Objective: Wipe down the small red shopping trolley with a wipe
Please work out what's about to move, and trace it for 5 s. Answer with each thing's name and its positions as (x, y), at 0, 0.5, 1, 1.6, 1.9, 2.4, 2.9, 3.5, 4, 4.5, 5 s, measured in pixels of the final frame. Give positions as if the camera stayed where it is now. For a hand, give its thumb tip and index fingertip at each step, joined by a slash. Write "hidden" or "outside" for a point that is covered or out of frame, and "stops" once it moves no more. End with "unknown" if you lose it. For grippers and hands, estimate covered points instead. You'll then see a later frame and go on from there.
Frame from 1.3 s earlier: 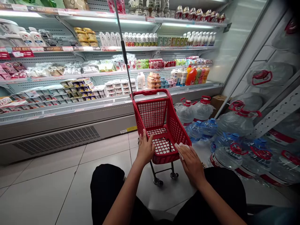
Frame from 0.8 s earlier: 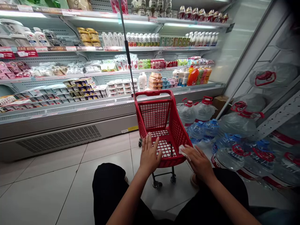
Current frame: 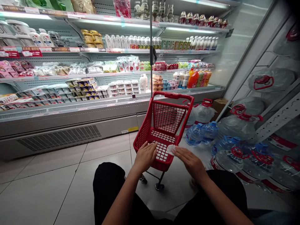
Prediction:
small red shopping trolley: (163, 133) (169, 136) (170, 136) (171, 136) (171, 137) (172, 135) (171, 135) (174, 134) (175, 133) (176, 133) (178, 133)
white wipe: (171, 149) (176, 154) (184, 151) (183, 148) (175, 161) (172, 158) (178, 150) (172, 146) (186, 138) (196, 135) (189, 137)
left hand: (157, 151)/(159, 145) (155, 151)/(159, 148) (155, 150)/(160, 149) (155, 149)/(160, 148) (164, 154)/(168, 151) (174, 166)/(171, 155) (170, 165)/(171, 155) (165, 156)/(166, 148) (159, 150)/(160, 150) (158, 151)/(165, 141) (171, 154)/(173, 139)
right hand: (182, 158)/(172, 151) (177, 162)/(174, 158) (184, 147)/(184, 145) (181, 146)/(181, 147) (171, 161)/(174, 162) (172, 157)/(171, 156) (175, 147)/(175, 149) (171, 145)/(171, 147) (188, 145)/(181, 139) (199, 140)/(194, 135) (191, 142)/(187, 139)

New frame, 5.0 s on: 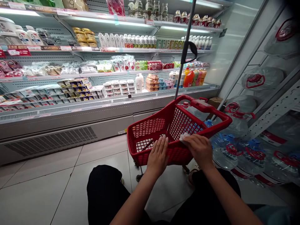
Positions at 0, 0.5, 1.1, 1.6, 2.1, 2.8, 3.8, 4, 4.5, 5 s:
small red shopping trolley: (173, 133) (172, 133) (171, 132) (171, 132) (172, 132) (171, 130) (171, 129) (171, 127) (166, 128) (166, 129)
white wipe: (184, 137) (181, 136) (190, 132) (198, 128) (205, 126) (182, 131) (168, 136) (168, 134) (174, 132) (166, 138)
left hand: (167, 155)/(168, 140) (175, 151)/(177, 137) (173, 151)/(176, 137) (174, 152)/(176, 138) (174, 152)/(177, 137) (159, 155)/(162, 141) (149, 155)/(151, 142) (151, 156)/(153, 141) (148, 159)/(153, 145) (150, 162)/(154, 148)
right hand: (186, 142)/(182, 139) (184, 142)/(177, 138) (191, 139)/(186, 133) (204, 136)/(195, 128) (215, 133)/(205, 125) (187, 138)/(179, 131) (177, 142)/(168, 136) (174, 140)/(167, 133) (181, 138)/(173, 131) (174, 144)/(166, 138)

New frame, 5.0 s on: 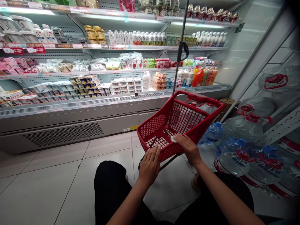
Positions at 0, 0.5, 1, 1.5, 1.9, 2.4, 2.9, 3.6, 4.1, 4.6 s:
small red shopping trolley: (174, 128) (169, 126) (166, 126) (167, 127) (170, 126) (174, 127) stops
white wipe: (174, 138) (180, 128) (172, 144) (182, 151) (181, 151) (180, 156) (182, 157) (179, 154) (177, 156) (182, 158)
left hand: (156, 160)/(161, 147) (162, 162)/(166, 147) (161, 158)/(158, 140) (165, 157)/(164, 141) (174, 156)/(179, 146) (176, 157)/(184, 154) (181, 158)/(175, 159) (174, 156)/(176, 150) (169, 153)/(170, 154) (168, 152)/(167, 134)
right hand: (182, 144)/(173, 138) (187, 133)/(179, 125) (180, 147)/(171, 141) (186, 159)/(179, 151) (186, 156)/(187, 142) (186, 158)/(183, 146) (187, 154)/(185, 153) (180, 144)/(176, 145) (184, 156)/(179, 153) (194, 150)/(202, 132)

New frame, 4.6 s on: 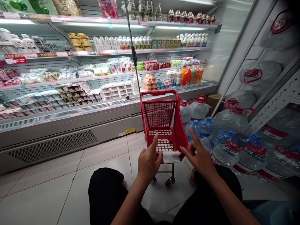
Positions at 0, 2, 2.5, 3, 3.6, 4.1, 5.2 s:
white wipe: (171, 157) (171, 157) (171, 157) (171, 157) (171, 157) (171, 157) (161, 151)
left hand: (159, 153)/(156, 136) (192, 218)/(200, 202) unknown
right hand: (182, 147)/(188, 130) (168, 214)/(170, 223) (168, 218)/(166, 220) (170, 222)/(164, 213) (220, 158)/(204, 176) (198, 149)/(190, 172) (177, 150)/(176, 138)

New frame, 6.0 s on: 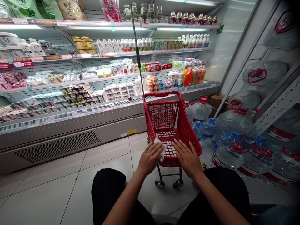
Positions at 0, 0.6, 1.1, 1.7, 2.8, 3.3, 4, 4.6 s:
small red shopping trolley: (168, 129) (169, 131) (166, 131) (161, 131) (159, 131) (160, 131) stops
white wipe: (160, 148) (166, 152) (166, 146) (167, 149) (164, 141) (160, 136) (146, 130) (139, 127)
left hand: (161, 155)/(167, 149) (173, 163)/(177, 161) (177, 163)/(177, 156) (170, 149)/(171, 147) (167, 149)/(171, 139) (164, 146)/(166, 135) (152, 140)/(153, 128) (146, 136)/(148, 126)
right hand: (177, 154)/(172, 142) (186, 155)/(180, 143) (192, 150)/(184, 137) (179, 147)/(182, 134) (178, 155)/(177, 143) (181, 154)/(180, 142) (184, 154)/(182, 143) (183, 155)/(182, 144)

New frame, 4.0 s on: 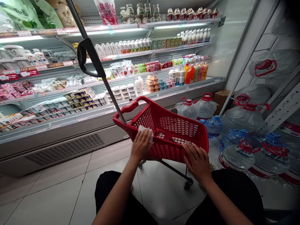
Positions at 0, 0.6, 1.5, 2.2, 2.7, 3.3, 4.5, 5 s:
small red shopping trolley: (162, 133) (162, 133) (160, 131) (161, 129) (160, 129) (159, 128) (167, 126) (172, 125)
white wipe: (146, 133) (138, 129) (160, 140) (156, 135) (162, 141) (161, 143) (160, 149) (170, 147)
left hand: (153, 142)/(153, 130) (146, 138)/(148, 128) (162, 149)/(166, 137) (160, 147)/(164, 134) (162, 152)/(169, 140) (164, 158)/(169, 143) (165, 164)/(168, 148) (174, 163)/(177, 144)
right hand: (187, 156)/(184, 145) (186, 156)/(184, 145) (177, 158)/(177, 146) (182, 161)/(183, 146) (181, 161)/(178, 147) (171, 167)/(173, 150) (179, 163)/(177, 147) (181, 158)/(181, 144)

